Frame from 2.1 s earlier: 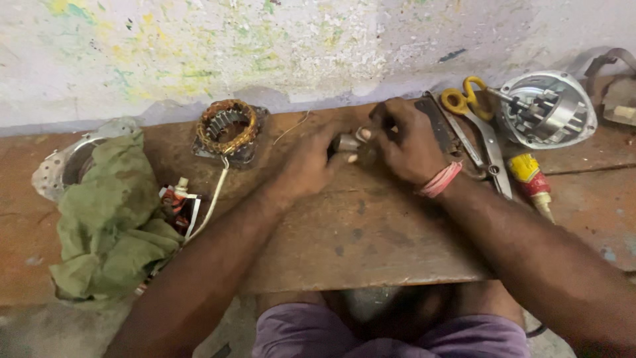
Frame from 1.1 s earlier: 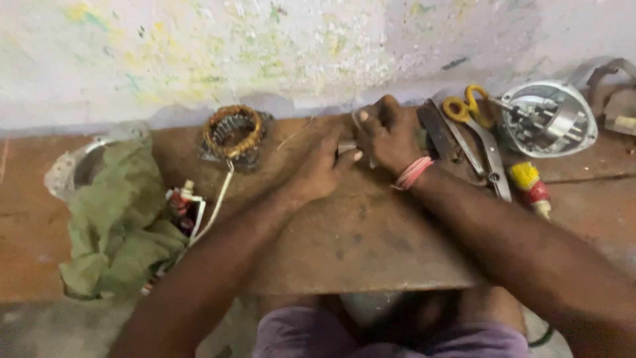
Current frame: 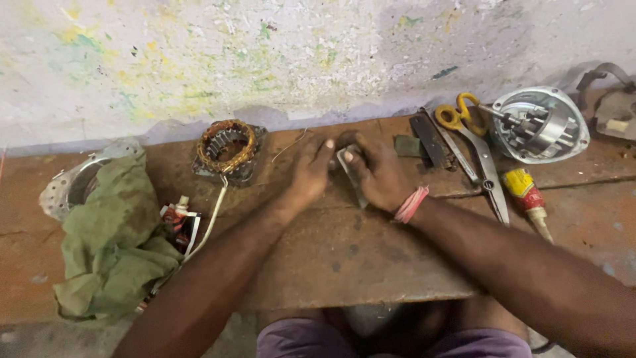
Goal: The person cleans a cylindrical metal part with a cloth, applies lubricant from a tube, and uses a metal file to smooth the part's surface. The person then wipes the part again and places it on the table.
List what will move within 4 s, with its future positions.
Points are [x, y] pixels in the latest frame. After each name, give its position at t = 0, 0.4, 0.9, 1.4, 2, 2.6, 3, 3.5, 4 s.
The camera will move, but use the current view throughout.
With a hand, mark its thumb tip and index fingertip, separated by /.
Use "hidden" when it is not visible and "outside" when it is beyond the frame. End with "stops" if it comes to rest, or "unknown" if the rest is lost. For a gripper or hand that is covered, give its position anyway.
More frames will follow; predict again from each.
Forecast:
flanged cylindrical metal part: [335, 159] [352, 160] [350, 162] [351, 164] [346, 163] stops
grey sandpaper sheet: [352, 174] [364, 158] [364, 163] [369, 167] [372, 175] [364, 172] [355, 176] stops
left hand: [333, 139]/[338, 139] [341, 142]/[339, 144] [342, 148]/[338, 145] [343, 154]/[341, 144] [330, 137]/[330, 143] [334, 147]/[332, 143] stops
right hand: [347, 155]/[339, 145] [356, 123]/[349, 128] [353, 132]/[349, 136] [351, 132]/[347, 136] [361, 139]/[363, 142] [341, 129]/[338, 134] [348, 130]/[345, 131] stops

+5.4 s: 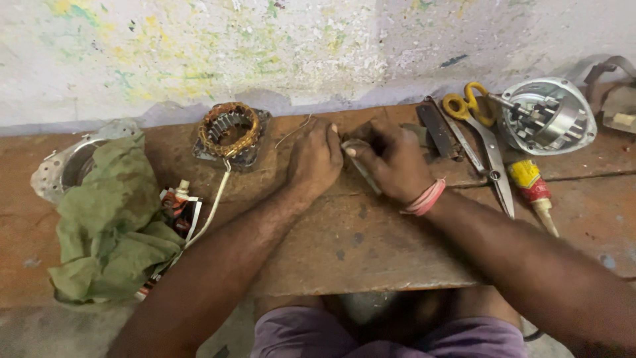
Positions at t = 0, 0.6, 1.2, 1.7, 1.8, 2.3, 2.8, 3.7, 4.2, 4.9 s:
flanged cylindrical metal part: hidden [349, 156] [351, 155] [352, 155] [359, 158] [340, 153] [352, 154] [493, 71] [454, 98] [452, 102]
grey sandpaper sheet: [362, 167] [362, 162] [361, 170] [393, 131] [507, 109] outside stops
green cloth: [111, 226] [111, 226] [111, 226] [111, 226] [111, 226] [111, 226] [111, 226] [125, 216] [76, 245] [332, 212]
left hand: [332, 127]/[331, 130] [338, 141]/[334, 129] [334, 134]/[335, 116] [338, 134]/[340, 109] [341, 136]/[343, 109] [341, 132]/[330, 93] [360, 149]/[351, 102] [146, 205]/[90, 170] [96, 211]/[40, 199] [383, 225]/[378, 174]
right hand: [349, 147]/[354, 140] [346, 124]/[340, 129] [358, 139]/[344, 126] [397, 94]/[392, 94] [530, 67]/[523, 65] [479, 146]/[492, 99] [363, 182]/[359, 120] [475, 72]/[490, 52] [428, 108]/[455, 78] [436, 102]/[463, 75]

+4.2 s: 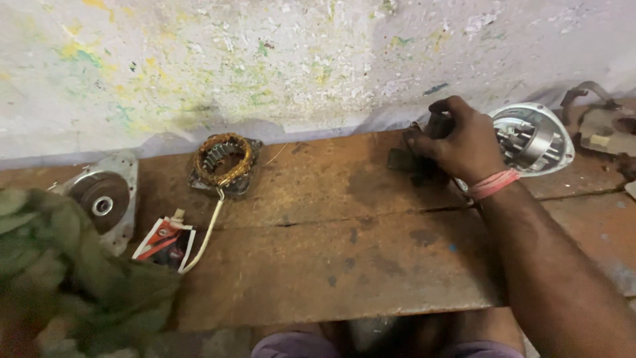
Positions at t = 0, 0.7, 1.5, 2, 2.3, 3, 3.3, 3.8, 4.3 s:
flanged cylindrical metal part: [435, 129] [434, 133] [431, 135] [422, 144] [422, 152] [424, 152] [422, 150] [419, 148] [415, 141]
small brown-green sandpaper strip: [400, 160] [400, 160] [400, 160] [400, 160] [400, 160] [494, 146] [501, 115] stops
green cloth: [75, 278] [325, 240] [354, 265] [314, 254] [312, 257] [312, 253] [313, 252] [359, 267] [342, 242]
left hand: [96, 244]/[42, 234] [375, 251]/[368, 202] [373, 246]/[394, 229] [328, 202]/[327, 169] [330, 199]/[323, 163] [330, 200]/[304, 153] [335, 192]/[320, 153] [368, 289]/[385, 252] [359, 187]/[350, 148]
right hand: [412, 138]/[435, 111] [419, 133]/[443, 109] [413, 144]/[434, 115] [408, 139]/[418, 127] [408, 172]/[414, 136] [480, 171]/[470, 151] [410, 147]/[412, 132] [416, 145]/[415, 141] [410, 148]/[412, 141]

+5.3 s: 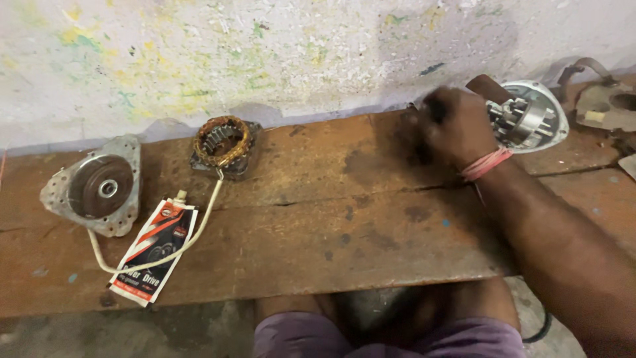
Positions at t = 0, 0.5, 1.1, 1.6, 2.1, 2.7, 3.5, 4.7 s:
flanged cylindrical metal part: [422, 124] [372, 165] [357, 164] [354, 148] [348, 151] [327, 145] [340, 146] [341, 149]
yellow and red oil bottle: [523, 181] [523, 181] hidden hidden hidden hidden [446, 91] [358, 98]
left hand: outside/[259, 334] [267, 330]/[273, 304] [366, 192]/[365, 133] [354, 163]/[360, 121] [340, 161]/[352, 133] [318, 131]/[322, 133] [344, 152]/[344, 133] [353, 167]/[354, 141]
right hand: [411, 113]/[427, 108] [365, 171]/[359, 152] [456, 158]/[453, 151] [439, 141]/[432, 130] [420, 141]/[415, 136] [414, 141]/[420, 126] [450, 105]/[454, 73] [371, 112]/[379, 80]

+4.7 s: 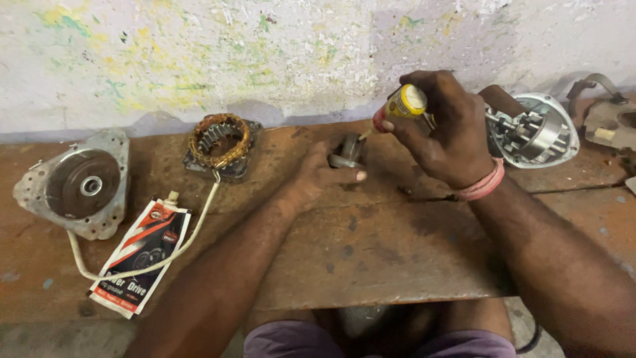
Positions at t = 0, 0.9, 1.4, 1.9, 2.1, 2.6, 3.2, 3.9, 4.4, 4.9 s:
flanged cylindrical metal part: [348, 154] [350, 155] [350, 156] [344, 151] [340, 145] [348, 139] [346, 134] [341, 128] [341, 129] [336, 128]
yellow and red oil bottle: [396, 109] [399, 109] [398, 109] [432, 83] [429, 104] [397, 123] [378, 132] [381, 126] [383, 128] [430, 115]
left hand: [362, 175]/[363, 147] [364, 177]/[364, 153] [364, 177]/[362, 153] [353, 151]/[344, 135] [330, 129]/[329, 119] [340, 136]/[342, 113] [339, 137]/[340, 109] [334, 140]/[330, 106] [333, 142]/[330, 107] [329, 133]/[327, 108]
right hand: [390, 120]/[401, 86] [388, 115]/[401, 89] [387, 116]/[400, 89] [424, 84]/[438, 69] [422, 108]/[449, 87] [389, 133]/[411, 104] [375, 142]/[389, 113] [375, 137]/[401, 111] [377, 140]/[399, 110] [408, 125]/[412, 102]

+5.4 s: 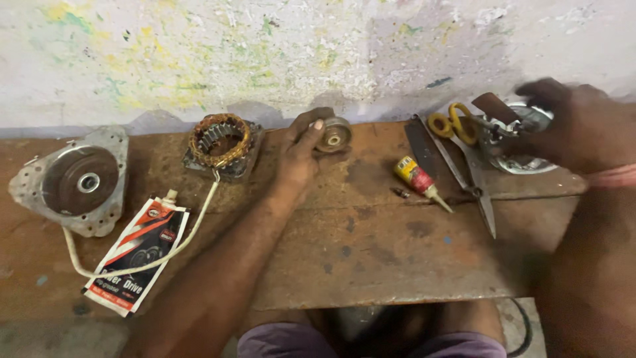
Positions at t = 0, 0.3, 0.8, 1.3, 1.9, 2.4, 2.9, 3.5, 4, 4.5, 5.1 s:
metal rotor with shaft: [527, 136] [518, 134] [503, 96] [374, 179] [365, 181] [355, 186] [360, 194] stops
left hand: [321, 123]/[327, 109] [319, 126]/[321, 102] [321, 132]/[322, 112] [315, 124]/[315, 115] [335, 133]/[319, 113] [347, 144]/[327, 120] [345, 143]/[327, 129] [346, 140]/[329, 124] [346, 140]/[326, 127] [348, 142]/[330, 131] [347, 138]/[321, 125]
right hand: [495, 146]/[513, 94] [504, 155]/[520, 114] [490, 109]/[490, 91] [370, 182]/[357, 165] [361, 211]/[360, 177] [346, 204]/[360, 164] outside/[195, 350] [289, 226]/[292, 188] outside/[201, 342] [268, 274]/[253, 229] [343, 209]/[367, 156]

